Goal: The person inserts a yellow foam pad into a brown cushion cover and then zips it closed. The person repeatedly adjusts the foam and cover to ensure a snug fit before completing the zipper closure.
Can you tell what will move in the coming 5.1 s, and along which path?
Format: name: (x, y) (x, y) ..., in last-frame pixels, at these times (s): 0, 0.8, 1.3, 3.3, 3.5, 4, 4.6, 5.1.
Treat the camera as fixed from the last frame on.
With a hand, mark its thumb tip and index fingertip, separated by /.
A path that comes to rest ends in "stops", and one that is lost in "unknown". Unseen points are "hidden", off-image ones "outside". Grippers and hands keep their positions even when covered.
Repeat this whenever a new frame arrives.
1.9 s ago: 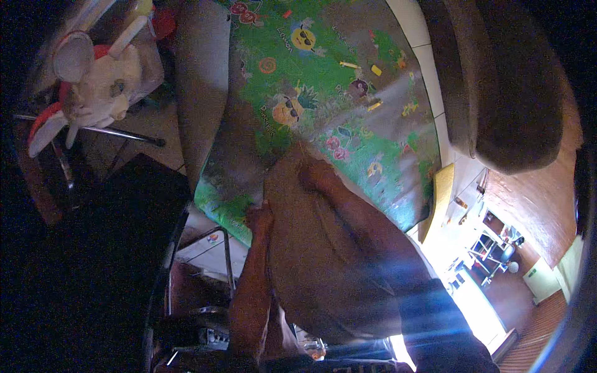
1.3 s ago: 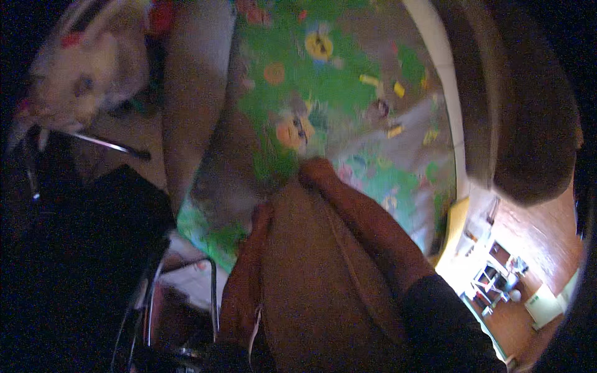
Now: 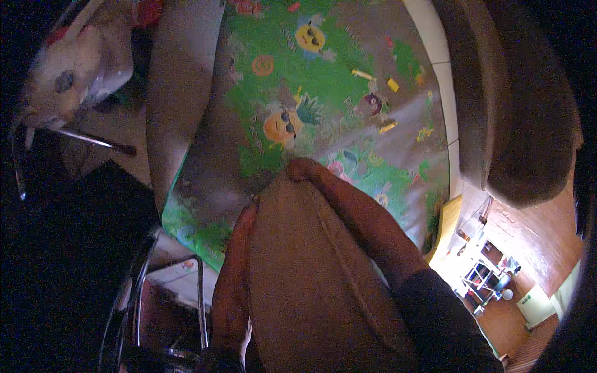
foam cushion in brown cover: (312, 289) (429, 350) (417, 331) (426, 331) (425, 329) (428, 331) (402, 322) (388, 319)
left hand: (255, 196)/(247, 199) (150, 246)/(149, 223) (457, 336)/(464, 322) (438, 319)/(440, 313) (434, 317)/(435, 310) (423, 321)/(422, 316) (407, 283)/(404, 276) (404, 275)/(400, 272)
right hand: (279, 165)/(288, 168) (448, 348)/(449, 338) (418, 354)/(408, 355) (418, 332)/(410, 331) (416, 329)/(408, 329) (425, 334)/(417, 332) (417, 319)/(413, 323) (413, 296)/(406, 299)

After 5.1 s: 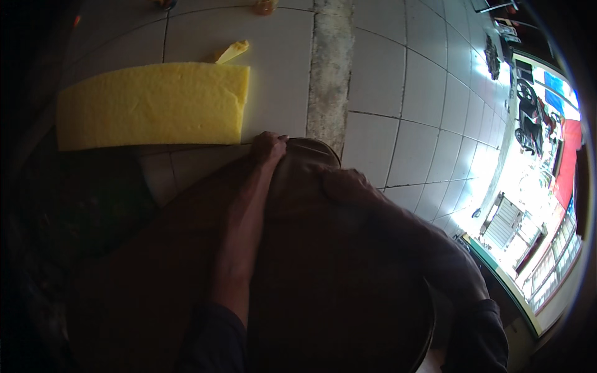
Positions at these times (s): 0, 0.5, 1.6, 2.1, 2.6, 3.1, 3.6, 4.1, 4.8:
foam cushion in brown cover: (271, 280) (266, 273) (323, 335) (370, 360) (349, 348) (281, 295) (403, 351) outside outside
left hand: (287, 136)/(277, 142) (262, 138)/(254, 145) (392, 232)/(362, 202) (398, 326)/(408, 290) (388, 309)/(392, 271) (352, 225)/(331, 205) outside outside outside/(363, 359)
right hand: (317, 172)/(327, 182) (400, 221)/(381, 197) (380, 280)/(348, 282) (375, 338)/(349, 342) (384, 281)/(335, 289) (338, 226)/(309, 231) (390, 260)/(365, 258) (401, 321)/(370, 320) (349, 369)/(410, 331)

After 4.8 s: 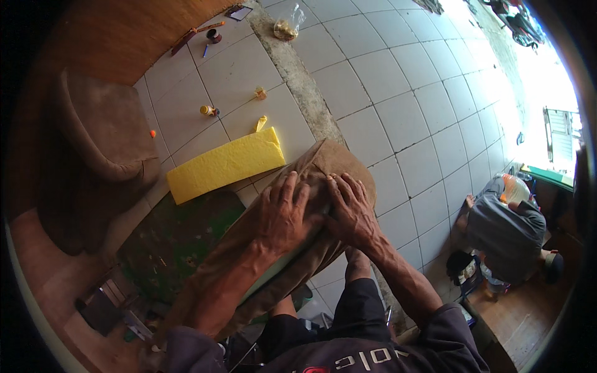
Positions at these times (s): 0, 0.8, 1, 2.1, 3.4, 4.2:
foam cushion in brown cover: (275, 244) (247, 246) (243, 255) (251, 289) (283, 269) (250, 267)
left hand: (309, 216)/(303, 185) (295, 199)/(296, 183) (276, 227)/(277, 209) (278, 307)/(283, 294) (292, 319)/(294, 308) (290, 283)/(273, 279)
right hand: (325, 215)/(331, 179) (317, 178)/(308, 151) (328, 179)/(314, 153) (341, 273)/(348, 268) (392, 236)/(376, 229) (354, 261)/(343, 247)

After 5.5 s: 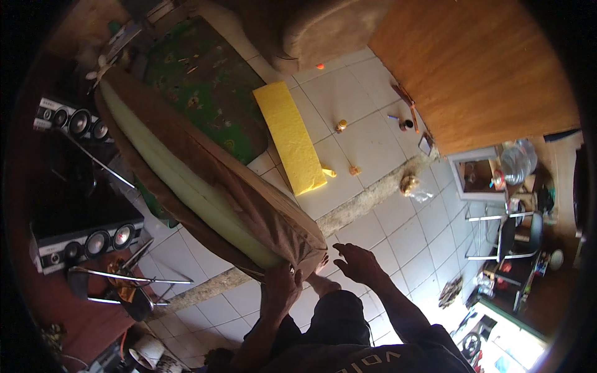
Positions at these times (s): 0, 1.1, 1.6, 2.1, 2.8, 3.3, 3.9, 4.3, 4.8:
foam cushion in brown cover: (205, 186) (234, 209) (249, 222) (249, 223) (259, 223) (247, 216) (243, 229) (244, 210) (237, 216)
left hand: (301, 271)/(289, 263) (322, 280)/(301, 267) (303, 267)/(293, 261) (297, 264)/(280, 258) (300, 256)/(282, 260) (284, 259)/(276, 270) (265, 252)/(262, 258) (265, 254)/(256, 255) (266, 250)/(261, 250)
right hand: (336, 263)/(336, 246) (317, 241)/(301, 243) (319, 229)/(309, 230) (316, 233)/(299, 226) (314, 248)/(297, 233) (258, 253)/(252, 226) (227, 242)/(225, 217) (283, 132)/(289, 124) (286, 124)/(286, 121)

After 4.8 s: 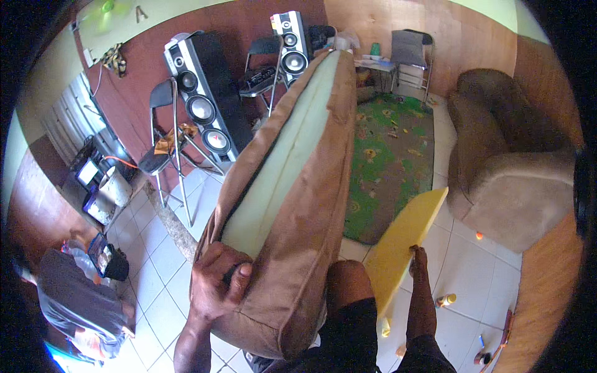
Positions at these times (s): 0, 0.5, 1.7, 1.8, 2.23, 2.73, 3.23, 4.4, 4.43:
foam cushion in brown cover: (285, 200) (283, 172) (276, 139) (264, 179) (262, 206) (249, 230) (264, 245) (259, 255) (261, 254)
yellow foam pad: (403, 247) (427, 78) (218, 76) (179, 60) (225, 39) (267, 134) (249, 140) (193, 142) (194, 140)
left hand: (247, 266)/(244, 259) (247, 230)/(226, 219) (228, 256)/(230, 248) (245, 239)/(246, 237) (241, 213)/(234, 214) (236, 226)/(228, 229) (325, 213)/(327, 227) (230, 231)/(217, 282) (234, 230)/(222, 279)
right hand: (409, 249)/(412, 247) (462, 123)/(474, 98) (270, 169)/(240, 180) (260, 136)/(236, 145) (266, 102)/(263, 122) (259, 162)/(259, 166) (230, 155)/(238, 156) (239, 180)/(241, 199) (250, 188)/(240, 208)

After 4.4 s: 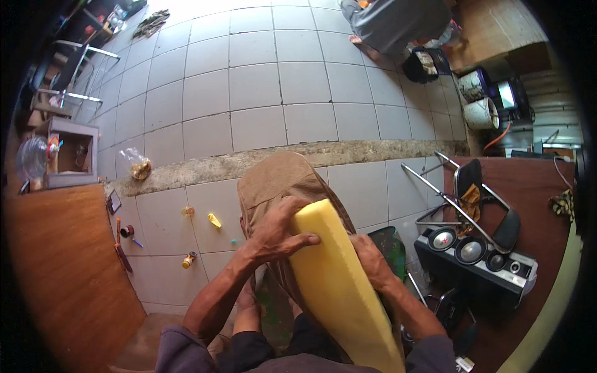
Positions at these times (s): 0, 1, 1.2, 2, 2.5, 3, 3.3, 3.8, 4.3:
foam cushion in brown cover: (303, 233) (303, 230) (305, 226) (300, 231) (297, 222) (309, 230) (295, 229) (291, 216) (293, 219)
yellow foam pad: (343, 284) (340, 287) (345, 284) (338, 284) (311, 289) (343, 306) (327, 249) (317, 268) (330, 269)
left hand: (320, 240)/(308, 203) (313, 216)/(301, 206) (316, 214)/(302, 203) (279, 233)/(279, 235) (278, 233)/(281, 233) (287, 227)/(286, 233) (286, 227)/(286, 233) (288, 236)/(287, 232) (275, 220)/(281, 230)
right hand: (346, 258)/(345, 240) (347, 236)/(347, 225) (317, 260)/(319, 245) (298, 236)/(300, 207) (301, 250)/(297, 231) (356, 289)/(346, 273) (313, 202)/(299, 188) (300, 231)/(294, 221) (307, 245)/(313, 240)

